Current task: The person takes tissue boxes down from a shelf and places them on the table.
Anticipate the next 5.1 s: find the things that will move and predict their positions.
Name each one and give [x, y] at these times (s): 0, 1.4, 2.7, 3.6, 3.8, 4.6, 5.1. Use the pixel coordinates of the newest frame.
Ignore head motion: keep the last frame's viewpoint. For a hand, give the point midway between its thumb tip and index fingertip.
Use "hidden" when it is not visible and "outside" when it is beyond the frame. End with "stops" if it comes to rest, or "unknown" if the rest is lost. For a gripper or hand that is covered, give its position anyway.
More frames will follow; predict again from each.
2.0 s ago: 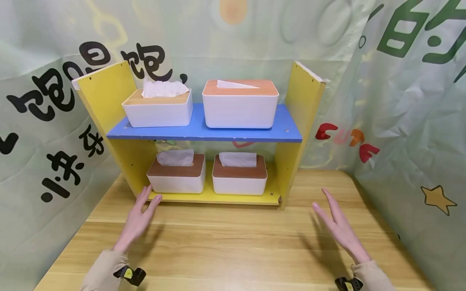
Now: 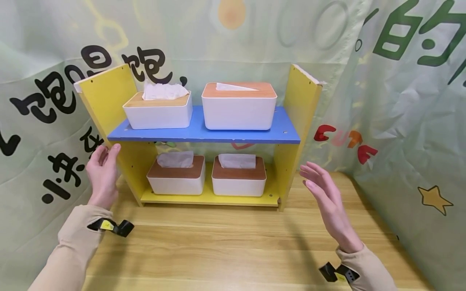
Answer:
left hand: [111, 144] [111, 120] [112, 125] stops
right hand: [311, 173] [288, 125] [265, 98] [260, 92] stops

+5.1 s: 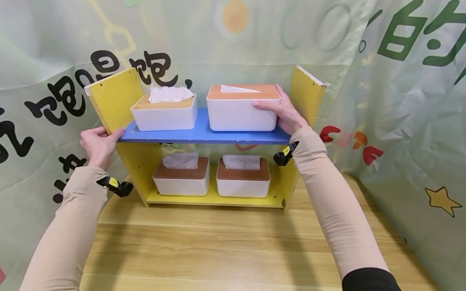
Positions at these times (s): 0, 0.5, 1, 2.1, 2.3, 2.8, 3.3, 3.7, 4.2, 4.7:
right hand: [264, 92] [265, 91] [266, 92] [262, 95] [263, 94] [263, 92] [265, 90] [267, 89] [270, 88] [275, 90]

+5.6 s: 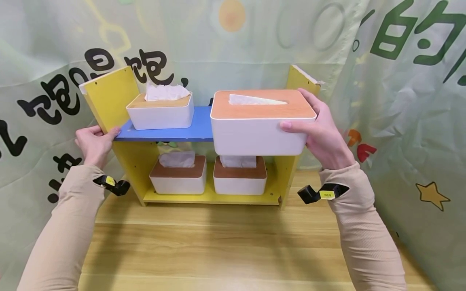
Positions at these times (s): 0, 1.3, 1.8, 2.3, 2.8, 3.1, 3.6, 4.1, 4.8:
large white tissue box with orange wooden lid: [262, 122] [285, 158] [294, 174] [301, 187] [309, 197] [316, 200] [327, 207] [333, 209] [328, 206]
right hand: [288, 106] [314, 146] [321, 164] [328, 180] [336, 191] [342, 195] [352, 202] [359, 204] [351, 199]

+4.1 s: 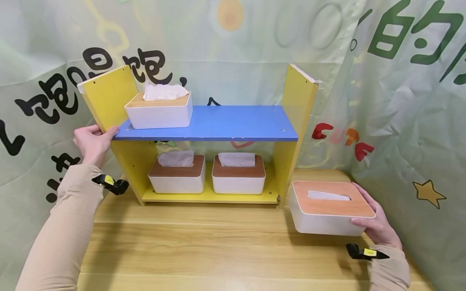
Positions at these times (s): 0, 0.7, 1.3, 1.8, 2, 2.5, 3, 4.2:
large white tissue box with orange wooden lid: [331, 208] [326, 205] [325, 203] [324, 198] [322, 195] [319, 192] [319, 191] [318, 186]
right hand: [356, 202] [349, 197] [347, 195] [345, 191] [345, 190] [343, 188] [343, 188] [340, 177]

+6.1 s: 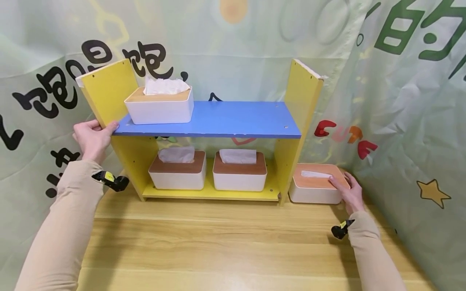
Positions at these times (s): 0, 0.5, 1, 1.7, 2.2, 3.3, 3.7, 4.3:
right hand: [343, 174] [347, 173] [353, 172] [350, 164] [344, 155] [312, 144] [288, 143] [255, 127]

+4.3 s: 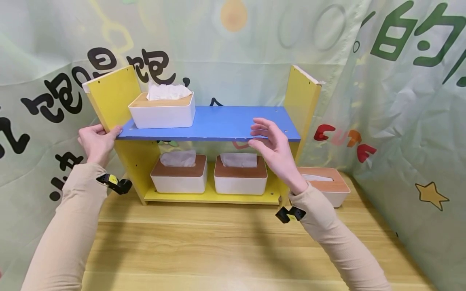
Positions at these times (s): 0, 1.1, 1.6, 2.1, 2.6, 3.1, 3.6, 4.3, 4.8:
right hand: [256, 130] [205, 108] [195, 106] [191, 103] [183, 105] stops

